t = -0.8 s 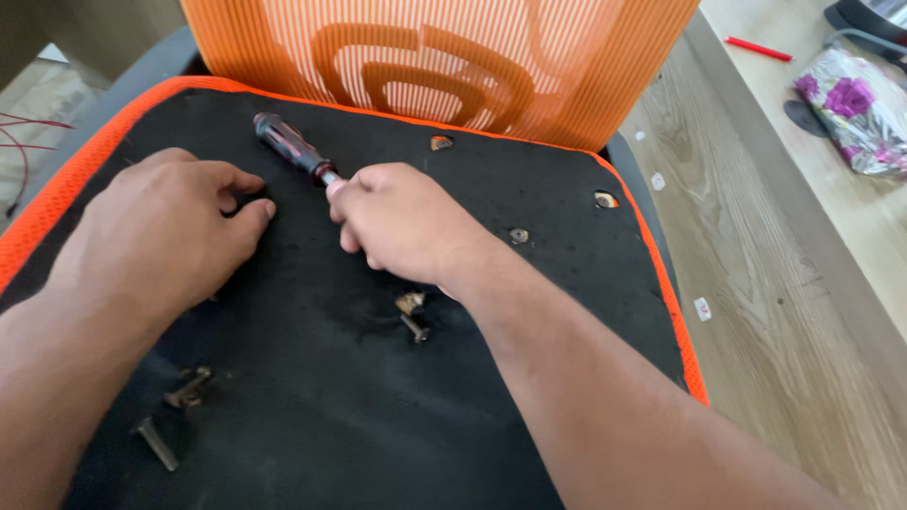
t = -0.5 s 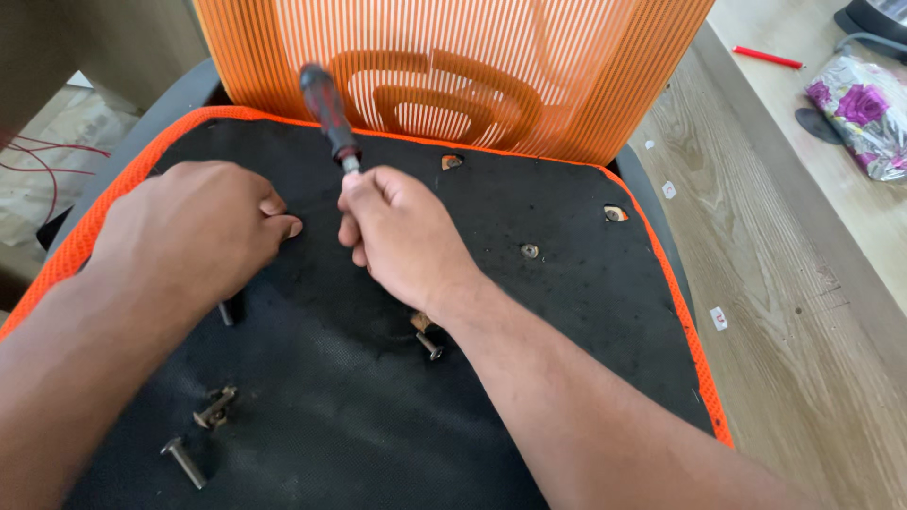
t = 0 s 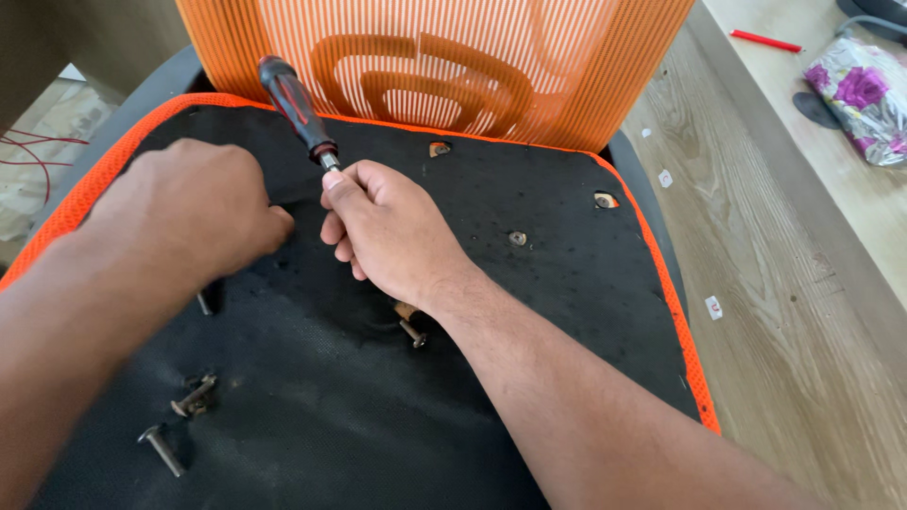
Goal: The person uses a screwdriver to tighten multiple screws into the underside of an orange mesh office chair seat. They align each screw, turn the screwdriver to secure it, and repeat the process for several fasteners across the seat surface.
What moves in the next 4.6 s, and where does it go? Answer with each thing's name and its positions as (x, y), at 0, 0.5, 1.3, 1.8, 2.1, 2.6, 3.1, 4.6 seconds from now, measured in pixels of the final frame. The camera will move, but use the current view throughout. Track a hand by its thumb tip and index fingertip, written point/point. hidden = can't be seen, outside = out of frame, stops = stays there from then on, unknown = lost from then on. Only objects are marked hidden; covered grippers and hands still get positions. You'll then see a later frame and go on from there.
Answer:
black and red screwdriver: (316, 140) (318, 140) (316, 133) (327, 137) (327, 130) (335, 131) stops
left hand: (280, 227)/(233, 223) (279, 224)/(226, 233) (267, 211)/(252, 202) (260, 220)/(217, 215) (260, 216)/(219, 223) (270, 210)/(271, 195) (270, 216)/(256, 201) (277, 226)/(270, 211)
right hand: (331, 181)/(324, 213) (334, 183)/(325, 214) (335, 178)/(323, 210) (339, 172)/(325, 208) (343, 172)/(329, 206) (354, 166)/(334, 201) stops

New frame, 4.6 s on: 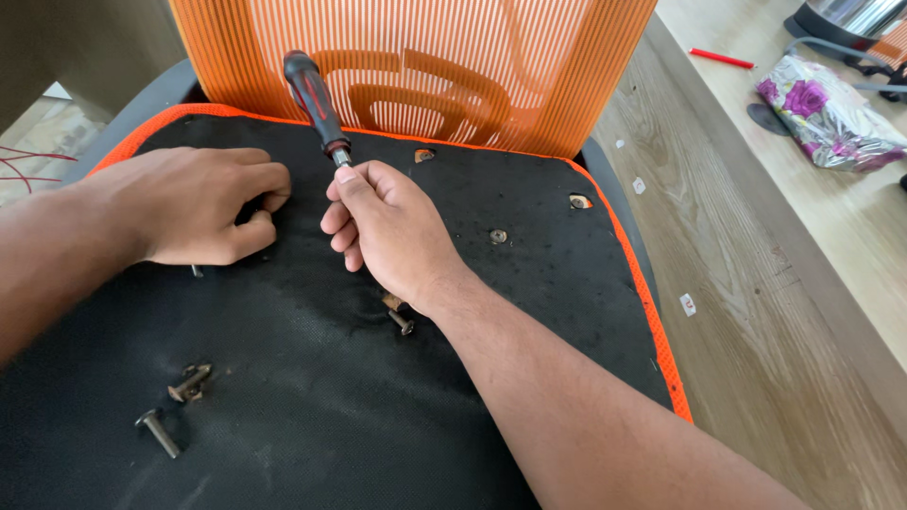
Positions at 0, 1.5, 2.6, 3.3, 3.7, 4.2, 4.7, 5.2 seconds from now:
black and red screwdriver: (330, 136) (329, 138) (331, 135) (337, 135) (344, 137) (344, 134) (346, 133) (352, 132)
left hand: (272, 227)/(264, 213) (280, 184)/(241, 199) (278, 196)/(244, 205) (260, 217)/(249, 212) (276, 215)/(217, 213) (275, 208)/(235, 221) (276, 212)/(220, 213) (250, 224)/(247, 215)
right hand: (345, 171)/(329, 204) (345, 177)/(327, 207) (347, 173)/(327, 205) (354, 169)/(333, 201) (359, 171)/(338, 203) (359, 172)/(338, 202) (360, 169)/(339, 200) (366, 168)/(345, 197)

